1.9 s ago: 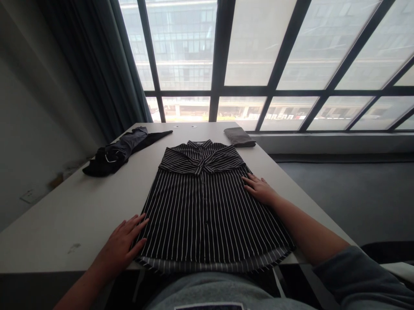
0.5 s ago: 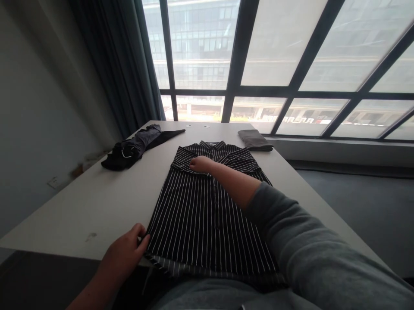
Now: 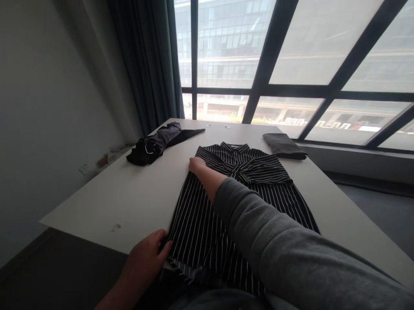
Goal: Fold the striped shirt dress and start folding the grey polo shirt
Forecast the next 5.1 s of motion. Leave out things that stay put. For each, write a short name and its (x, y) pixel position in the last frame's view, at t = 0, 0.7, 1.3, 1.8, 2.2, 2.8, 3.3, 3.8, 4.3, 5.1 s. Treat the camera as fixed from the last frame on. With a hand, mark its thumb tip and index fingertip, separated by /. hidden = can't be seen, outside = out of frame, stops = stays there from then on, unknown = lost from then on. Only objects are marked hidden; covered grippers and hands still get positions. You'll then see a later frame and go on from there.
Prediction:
black and white striped shirt dress: (217, 215) (236, 214) (239, 216) (239, 217) (243, 214) (240, 215) (238, 210) (247, 219) (238, 216) (230, 210)
left hand: (167, 242)/(168, 243) (199, 232)/(203, 229) (206, 257)/(213, 245) (198, 276)/(205, 270) (197, 263)/(204, 270) (195, 255)/(201, 253) (196, 252)/(201, 248) (191, 248)/(199, 247) (231, 181)/(229, 175) (227, 167)/(222, 159)
right hand: (190, 166)/(191, 163) (218, 151)/(219, 153) (227, 168)/(230, 164) (226, 152)/(225, 152) unknown

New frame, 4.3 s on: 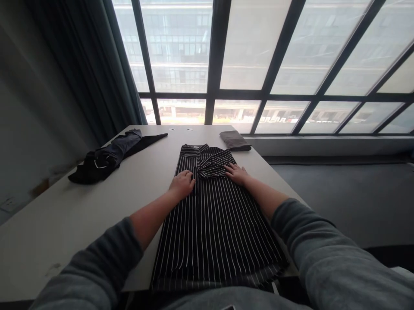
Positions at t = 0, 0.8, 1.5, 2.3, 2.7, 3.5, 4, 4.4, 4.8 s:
black and white striped shirt dress: (210, 211) (204, 205) (202, 197) (199, 192) (201, 186) (203, 185) (193, 183) (194, 187) (193, 189)
left hand: (193, 180)/(192, 175) (191, 167)/(187, 161) (192, 175)/(193, 169) (191, 234)/(207, 219) (223, 224)/(233, 226) (251, 222)/(257, 222) (215, 213)/(216, 214) (197, 220)/(195, 223) (195, 234)/(190, 235)
right hand: (225, 172)/(224, 165) (219, 165)/(219, 159) (218, 162)/(217, 157) (244, 192)/(239, 187) (246, 186)/(240, 181) (224, 146)/(223, 148) (201, 138)/(198, 138) (189, 155)/(189, 152) (192, 154)/(192, 152)

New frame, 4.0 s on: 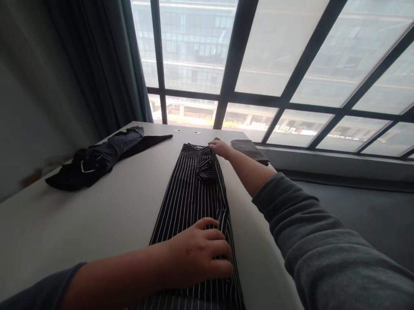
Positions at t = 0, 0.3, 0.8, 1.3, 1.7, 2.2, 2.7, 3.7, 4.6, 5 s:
black and white striped shirt dress: (196, 205) (196, 208) (195, 210) (196, 219) (195, 209) (193, 218) (193, 219) (197, 234) (197, 202) (197, 202)
left hand: (226, 268)/(227, 270) (197, 267)/(195, 271) (193, 290)/(186, 292) (186, 226)/(193, 222) (184, 230)/(190, 213) (151, 290)/(173, 270) (144, 255)/(158, 250) outside (172, 204)/(170, 202) (170, 203)/(170, 196)
right hand: (210, 146)/(206, 145) (193, 164)/(194, 159) (197, 163)/(197, 160) (189, 192)/(191, 176) (189, 260)/(183, 226) (215, 288)/(200, 273) (238, 279)/(221, 265) (251, 303)/(239, 307) (231, 211)/(232, 216) (230, 205)/(229, 203)

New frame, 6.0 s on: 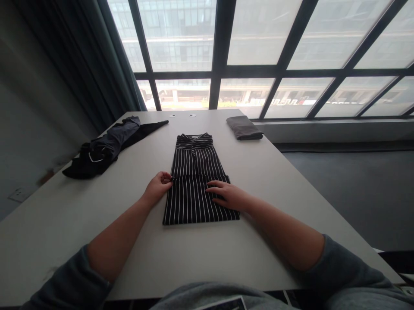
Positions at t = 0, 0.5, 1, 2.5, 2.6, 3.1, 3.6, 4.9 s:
black and white striped shirt dress: (197, 177) (197, 177) (198, 178) (198, 200) (198, 200) (198, 200) (198, 199) (201, 210)
left hand: (175, 182)/(171, 177) (181, 185)/(182, 183) (192, 199)/(193, 185) (181, 142)/(179, 138) (180, 141)/(178, 138) (178, 141)/(175, 138) (177, 140)/(173, 134) (183, 190)/(189, 185)
right hand: (213, 200)/(205, 192) (212, 192)/(206, 180) unknown

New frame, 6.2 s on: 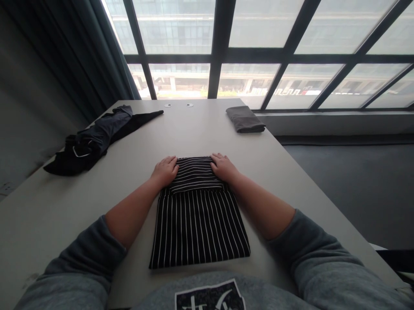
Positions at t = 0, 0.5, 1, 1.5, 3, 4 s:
black and white striped shirt dress: (197, 209) (197, 209) (197, 210) (196, 207) (196, 204) (198, 179)
left hand: (177, 166)/(178, 158) (168, 158)/(169, 159) (189, 166)/(186, 161) (180, 164)/(174, 156) (154, 243)/(170, 235) (169, 159)/(170, 159)
right hand: (211, 164)/(209, 156) (216, 157)/(214, 157) (207, 161)/(204, 156) (204, 163)/(208, 154) (244, 239)/(227, 235) (224, 160)/(224, 162)

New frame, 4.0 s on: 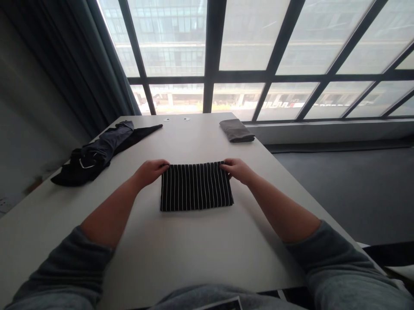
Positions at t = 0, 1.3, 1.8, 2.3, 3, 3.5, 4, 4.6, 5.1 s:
left hand: (169, 167)/(169, 168) (182, 175)/(181, 168) (175, 169)/(177, 166) (176, 167)/(176, 168) (192, 187)/(191, 176) (160, 177)/(161, 172) (168, 197)/(160, 205) (169, 192)/(168, 187) (180, 201)/(180, 197)
right hand: (219, 166)/(219, 169) (203, 177)/(209, 168) (209, 175)/(209, 167) (213, 168)/(212, 167) (203, 189)/(201, 177) (205, 181)/(209, 170) (205, 182)/(208, 171) (213, 178)/(222, 170) (214, 179)/(210, 173)

